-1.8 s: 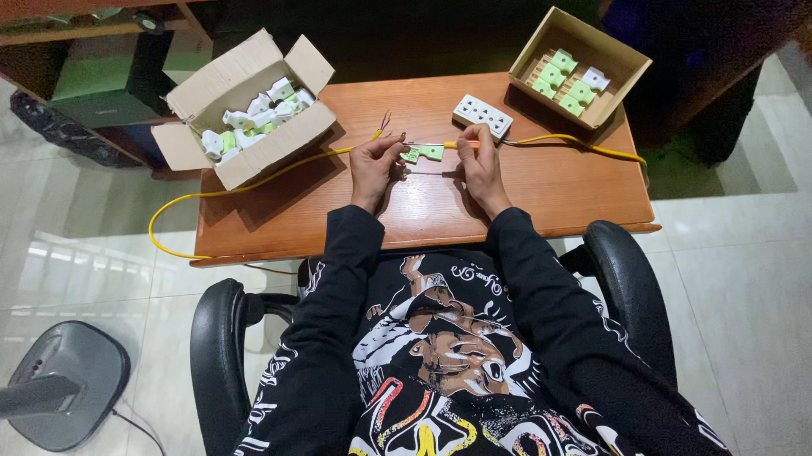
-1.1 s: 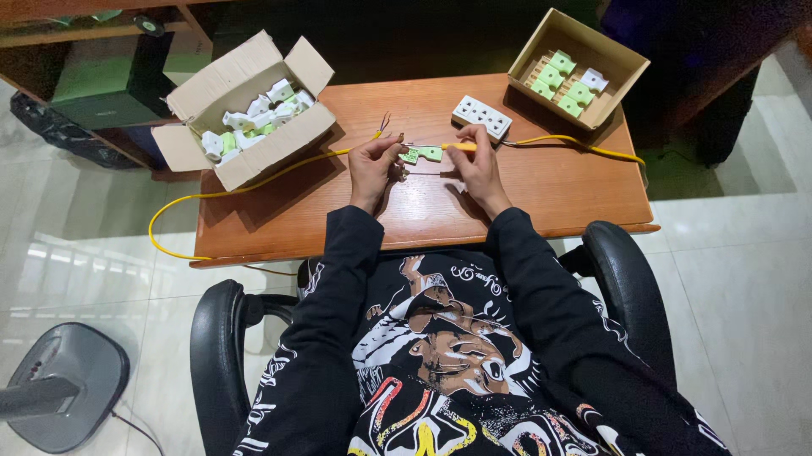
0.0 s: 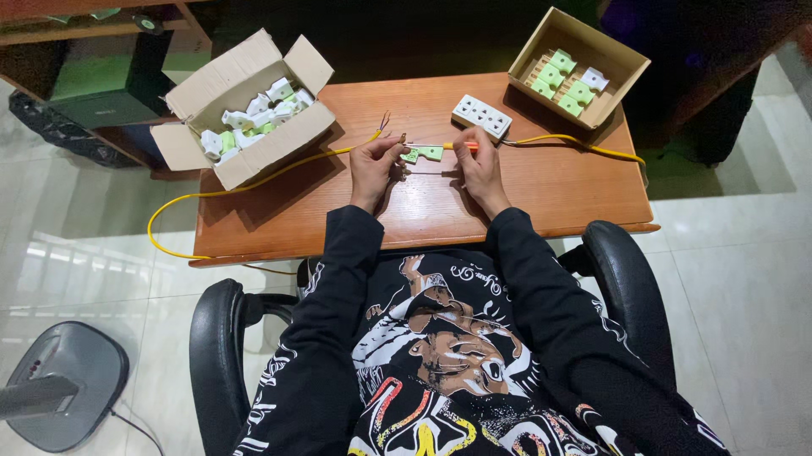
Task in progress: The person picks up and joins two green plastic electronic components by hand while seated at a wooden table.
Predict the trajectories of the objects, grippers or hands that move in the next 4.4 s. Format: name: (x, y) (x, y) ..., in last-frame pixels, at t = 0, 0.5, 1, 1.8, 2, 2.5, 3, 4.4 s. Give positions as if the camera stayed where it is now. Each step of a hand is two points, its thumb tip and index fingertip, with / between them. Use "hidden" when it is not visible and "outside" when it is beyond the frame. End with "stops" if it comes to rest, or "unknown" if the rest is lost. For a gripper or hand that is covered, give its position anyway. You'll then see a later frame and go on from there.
right hand: (452, 137)/(454, 142) (450, 141)/(459, 153) (452, 138)/(459, 140) (447, 144)/(457, 141) (447, 145)/(454, 140) (456, 141)/(448, 134) (452, 143)/(446, 136) (434, 158)/(437, 137)

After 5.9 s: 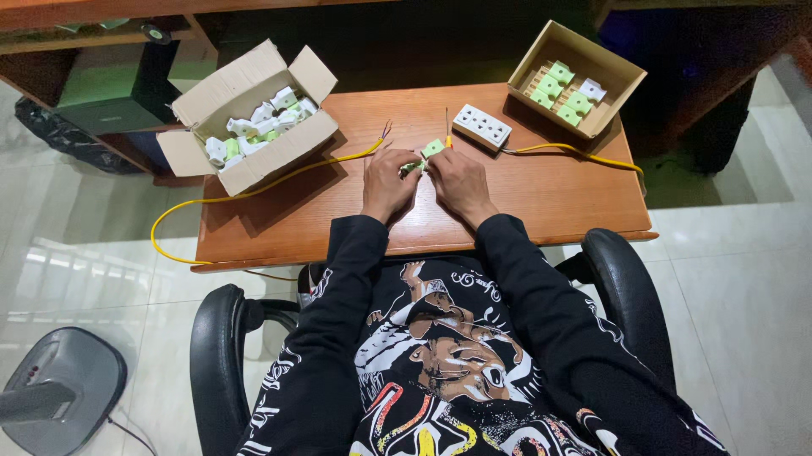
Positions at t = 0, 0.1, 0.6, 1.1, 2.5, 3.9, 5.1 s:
left hand: (420, 172)/(421, 163) (421, 171)/(421, 163) (420, 172)/(422, 158) (421, 172)/(422, 160) (415, 167)/(417, 159) (379, 162)/(390, 136) (392, 163)/(406, 149)
right hand: (428, 166)/(432, 165) (429, 161)/(434, 160) (425, 165)/(425, 164) (423, 168)/(421, 166) (405, 202)/(404, 194) (414, 180)/(413, 178) (420, 182)/(421, 184)

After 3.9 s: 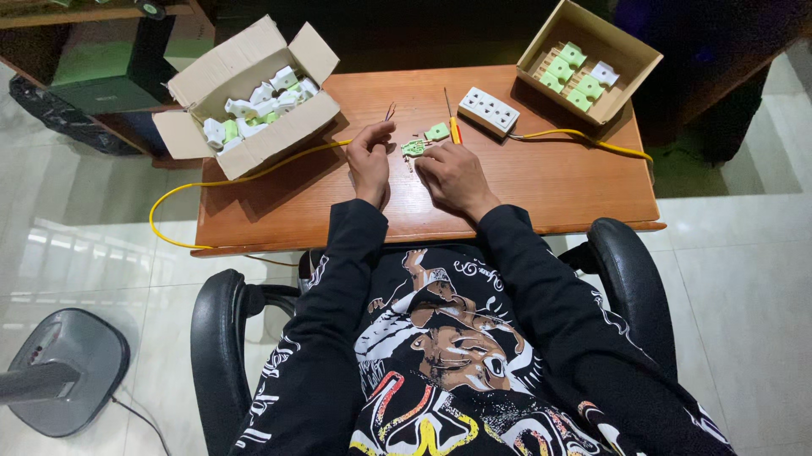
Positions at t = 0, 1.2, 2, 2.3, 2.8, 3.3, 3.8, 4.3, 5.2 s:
green plug cover half: (436, 132) (436, 132) (436, 132) (436, 132) (436, 132) (436, 132) (436, 132) (433, 133) (421, 146)
brass plug prong: (410, 165) hidden hidden hidden (437, 147) (436, 150) (435, 152) (434, 154) hidden
left hand: (381, 148)/(393, 121) (394, 150)/(410, 135) (398, 150)/(410, 134) (418, 157)/(421, 135) stops
right hand: (417, 168)/(417, 166) (423, 170)/(425, 172) (426, 155)/(427, 146) (430, 153)/(428, 151) (437, 142)/(439, 142) (426, 148)/(430, 149) (428, 152)/(428, 154) (438, 137)/(435, 124) (421, 156)/(417, 150)

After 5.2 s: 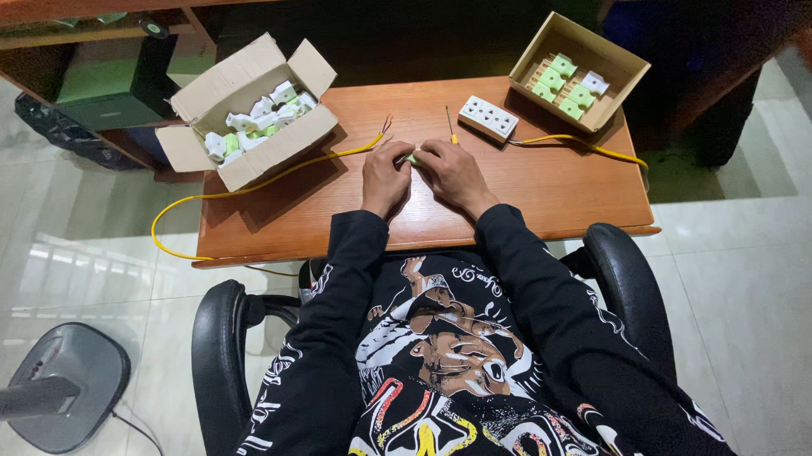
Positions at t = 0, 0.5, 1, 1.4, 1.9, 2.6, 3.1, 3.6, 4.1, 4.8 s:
right hand: (419, 163)/(414, 157) (418, 166)/(416, 159) (420, 164)/(418, 161) (423, 159)/(419, 156) (424, 162)/(416, 153) (423, 163)/(419, 162) (423, 164)/(423, 164) (421, 160)/(425, 141) (423, 165)/(428, 149) (418, 162)/(421, 140)

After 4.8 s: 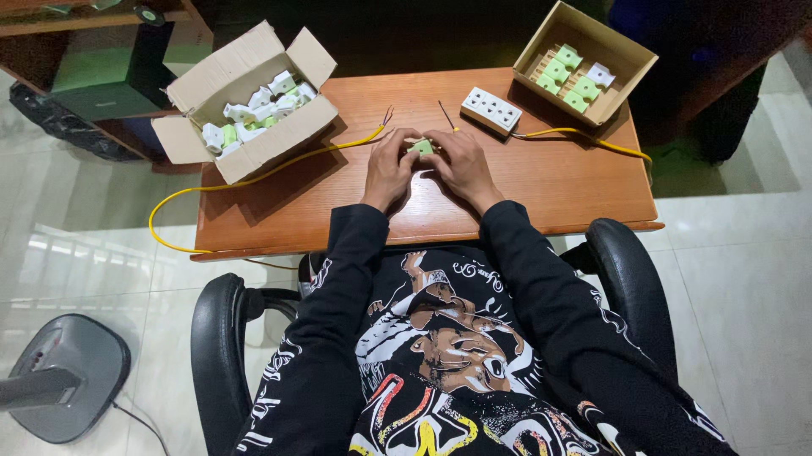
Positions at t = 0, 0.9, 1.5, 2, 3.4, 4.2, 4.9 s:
green plug cover half: (422, 147) (416, 143) (410, 145) hidden (405, 131) stops
right hand: (419, 156)/(422, 133) (432, 154)/(425, 145) (435, 154)/(426, 145) (437, 148)/(428, 130) (427, 152)/(427, 149) (429, 156)/(425, 157) (431, 151)/(430, 149)

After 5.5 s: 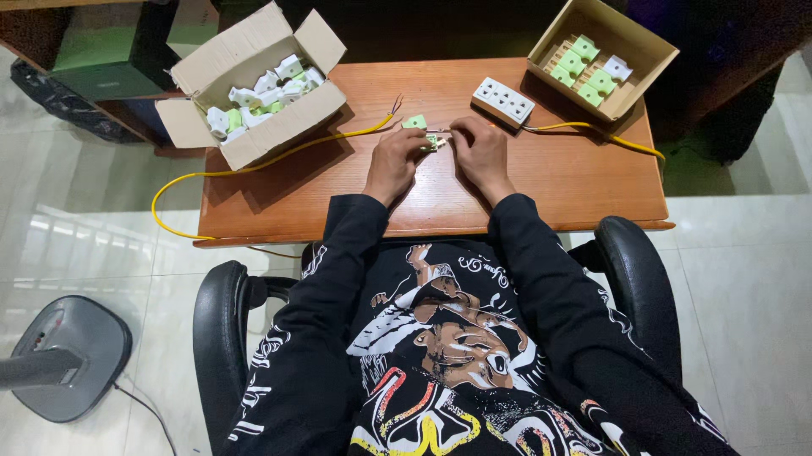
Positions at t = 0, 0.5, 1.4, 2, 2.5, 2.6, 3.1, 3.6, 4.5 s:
left hand: (422, 149)/(432, 144) (421, 149)/(433, 132) (419, 150)/(434, 145) (417, 152)/(430, 130) (419, 152)/(428, 127) (419, 152)/(428, 127) (419, 152)/(427, 125) (419, 152)/(427, 124) (409, 147)/(421, 126)
right hand: (450, 131)/(449, 128) (441, 145)/(442, 141) (443, 141)/(437, 143) (446, 135)/(450, 135) (451, 133)/(447, 128) (456, 130)/(449, 124) (456, 132)/(452, 129) (446, 136)/(434, 138) (436, 149)/(433, 145)

